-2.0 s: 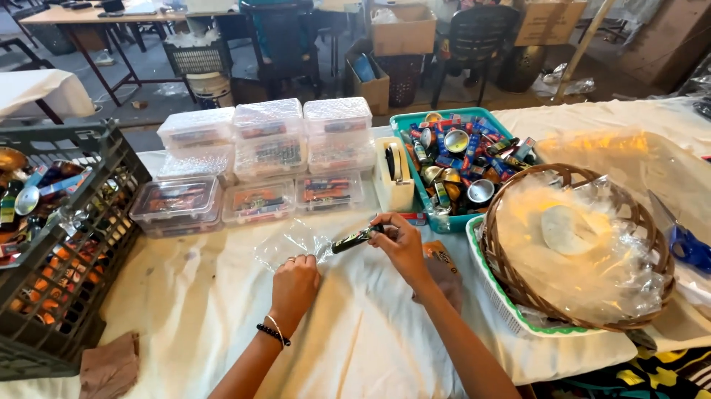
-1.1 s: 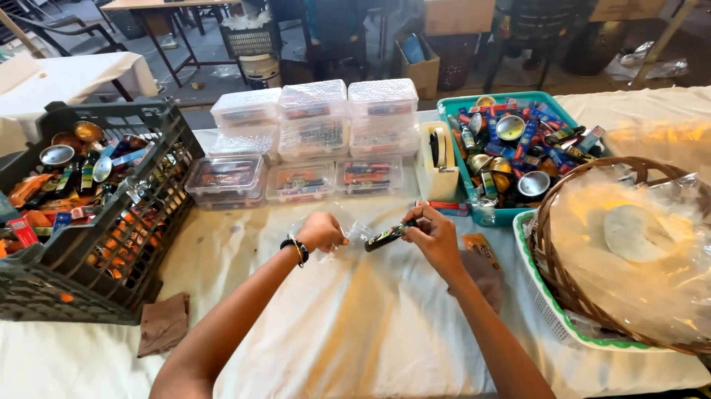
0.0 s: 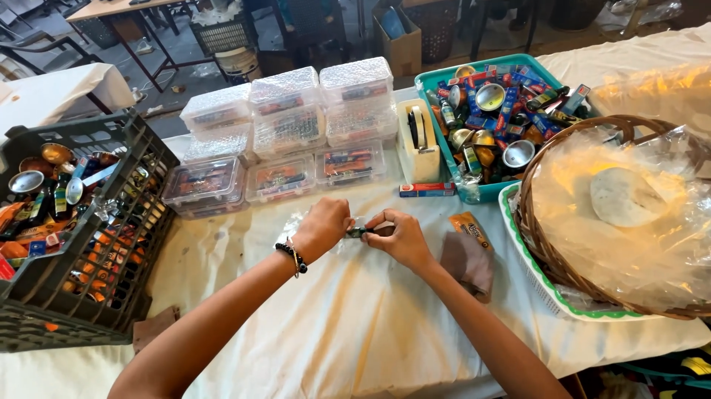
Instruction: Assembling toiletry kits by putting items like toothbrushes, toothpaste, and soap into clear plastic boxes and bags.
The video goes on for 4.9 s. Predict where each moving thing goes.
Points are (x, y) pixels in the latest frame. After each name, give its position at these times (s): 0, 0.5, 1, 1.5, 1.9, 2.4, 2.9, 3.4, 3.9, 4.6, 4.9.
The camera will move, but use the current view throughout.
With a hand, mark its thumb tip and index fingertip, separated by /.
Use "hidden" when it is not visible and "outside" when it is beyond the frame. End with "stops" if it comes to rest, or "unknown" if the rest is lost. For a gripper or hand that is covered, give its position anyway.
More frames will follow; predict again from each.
small dark bottle with green label: (360, 232) (369, 226) (356, 218) (348, 222) (344, 226) (332, 219) (332, 219) (329, 222) (317, 212) (317, 229) (317, 229)
clear plastic bag: (339, 234) (356, 243) (348, 234) (335, 244) (338, 244) (333, 236) (331, 234) (327, 236) (321, 221) (317, 233) (317, 233)
red and blue Colgate toothpaste box: (427, 190) (427, 190) (427, 190) (427, 190) (427, 190) (427, 190) (427, 190) (427, 190) (427, 190) (427, 190) (424, 204)
left hand: (352, 218)/(343, 219) (364, 223)/(356, 223) (343, 260)/(351, 251) (338, 268)/(345, 265) (341, 272)/(342, 268) (339, 263)/(342, 256) (324, 260)/(324, 259) (324, 261)/(326, 254) (318, 257)/(321, 253) (316, 254)/(319, 250) (311, 258)/(319, 254)
right hand: (366, 236)/(370, 228) (365, 237)/(371, 220) (371, 239)/(375, 204) (371, 237)/(366, 222) (363, 237)/(365, 220) (366, 228)/(355, 201) (347, 207)/(349, 202) (336, 212)/(341, 211) (328, 195)/(334, 197) (362, 194)/(357, 189) (416, 214)/(399, 201)

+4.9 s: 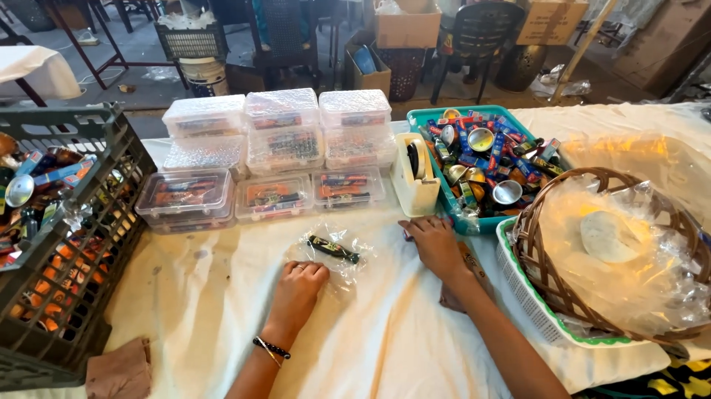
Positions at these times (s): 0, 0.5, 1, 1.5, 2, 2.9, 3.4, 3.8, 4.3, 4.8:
red and blue Colgate toothpaste box: (420, 229) (414, 228) (394, 249) (382, 270) (359, 255) (308, 244) (329, 244) (329, 243) (318, 242) (318, 242)
left hand: (317, 281)/(324, 276) (362, 306)/(363, 288) (355, 294)/(353, 267) (348, 288)/(348, 259) (358, 291)/(357, 262) (360, 295)/(367, 263) (361, 297)/(371, 265) (360, 297)/(372, 265) (346, 291)/(354, 277) (344, 290)/(351, 280)
right hand: (420, 239)/(403, 225) (429, 222)/(430, 200) (426, 241)/(419, 239) (413, 273)/(402, 266) (392, 275)/(386, 272) (373, 257)/(364, 242) (379, 256)/(381, 243) (374, 250)/(379, 233) (364, 243)/(374, 243) (358, 244)/(371, 238)

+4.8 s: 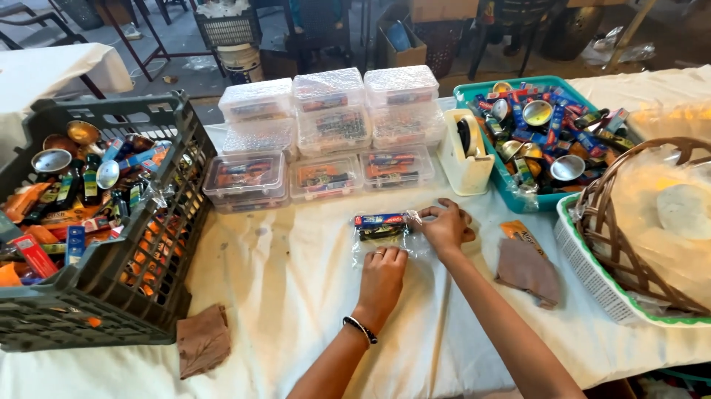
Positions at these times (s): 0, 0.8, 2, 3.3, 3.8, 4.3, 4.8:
orange sachet: (519, 234) (519, 234) (519, 234) (519, 234) (529, 245) (521, 241) (464, 251)
brown cloth piece: (528, 270) (528, 270) (528, 270) (528, 270) (540, 274) (481, 177) (481, 177)
left hand: (396, 266)/(403, 257) (393, 265)/(400, 252) (392, 258)/(395, 249) stops
right hand: (406, 223)/(419, 218) (404, 239)/(410, 220) (403, 231)/(408, 217) (482, 259)/(484, 233) (543, 275)/(531, 266) (513, 266)/(508, 239) (475, 253)/(466, 242)

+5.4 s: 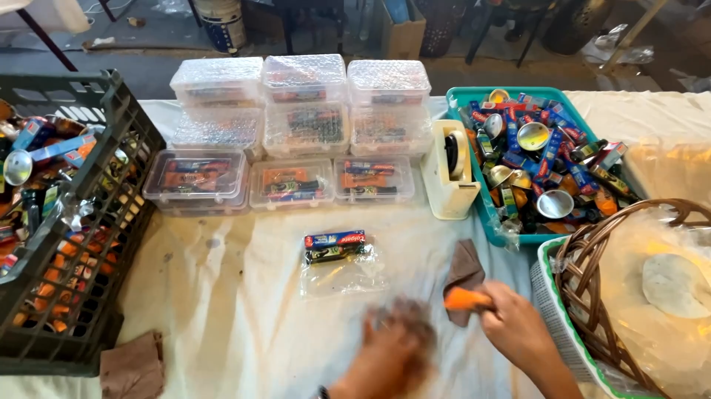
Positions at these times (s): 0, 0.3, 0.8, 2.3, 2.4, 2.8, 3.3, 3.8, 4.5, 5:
small dark bottle with green label: (334, 253) (334, 253) (334, 253) (334, 253) (334, 253) (334, 253) (334, 253) (334, 253) (352, 268) (346, 259)
red and blue Colgate toothpaste box: (334, 238) (334, 238) (334, 238) (334, 238) (334, 238) (334, 238) (334, 238) (334, 238) (351, 254) (347, 247)
orange sachet: (468, 299) (362, 255) (484, 256) (402, 262) (397, 270) (379, 277) (363, 276) (353, 286) (344, 288) (333, 279)
left hand: (421, 362)/(426, 325) outside/(473, 386) (369, 315)/(373, 291) (363, 298)/(364, 292) (363, 300)/(365, 293) (364, 307)/(366, 299) (352, 280)/(349, 268) (334, 271)/(326, 246) (335, 271)/(324, 245) (322, 284)/(305, 235)
right hand: (490, 309)/(482, 297) (379, 268)/(370, 256) (492, 267)/(502, 250) (421, 255)/(419, 256) (416, 259)/(414, 261) (404, 275)/(400, 265) (388, 275)/(387, 260) (387, 280)/(381, 273) (382, 306)/(360, 295) (382, 307)/(377, 302)

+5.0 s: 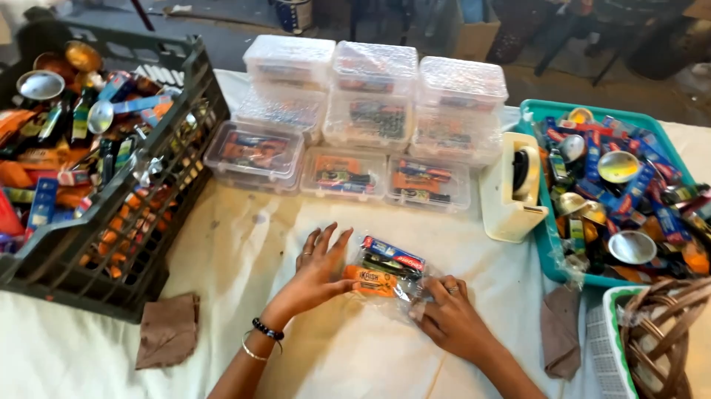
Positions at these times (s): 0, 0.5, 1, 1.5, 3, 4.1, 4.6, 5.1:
left hand: (360, 285)/(351, 231) (357, 291)/(350, 236) (354, 290)/(360, 250) (356, 289)/(362, 259) (356, 293)/(362, 247) (359, 293)/(363, 250) (372, 314)/(370, 296) (405, 334)/(395, 326)
right hand: (419, 321)/(414, 315) (412, 318)/(412, 306) (419, 312)/(428, 309) (430, 302)/(432, 296) (421, 301)/(425, 299) (429, 310)/(425, 306) (416, 323)/(414, 308) (422, 313)/(421, 303)

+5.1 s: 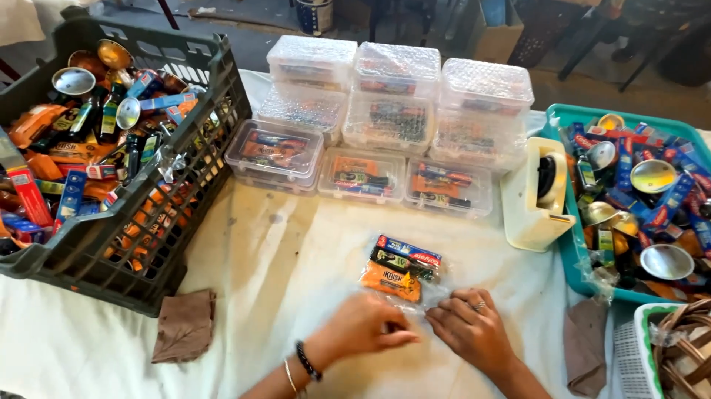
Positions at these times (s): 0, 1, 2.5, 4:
left hand: (412, 342)/(401, 333) (366, 292)/(343, 239) (373, 308)/(386, 290) (379, 302)/(389, 289)
right hand: (431, 321)/(430, 311) (431, 322)/(428, 315) (426, 320)/(428, 308) (418, 311)/(416, 300)

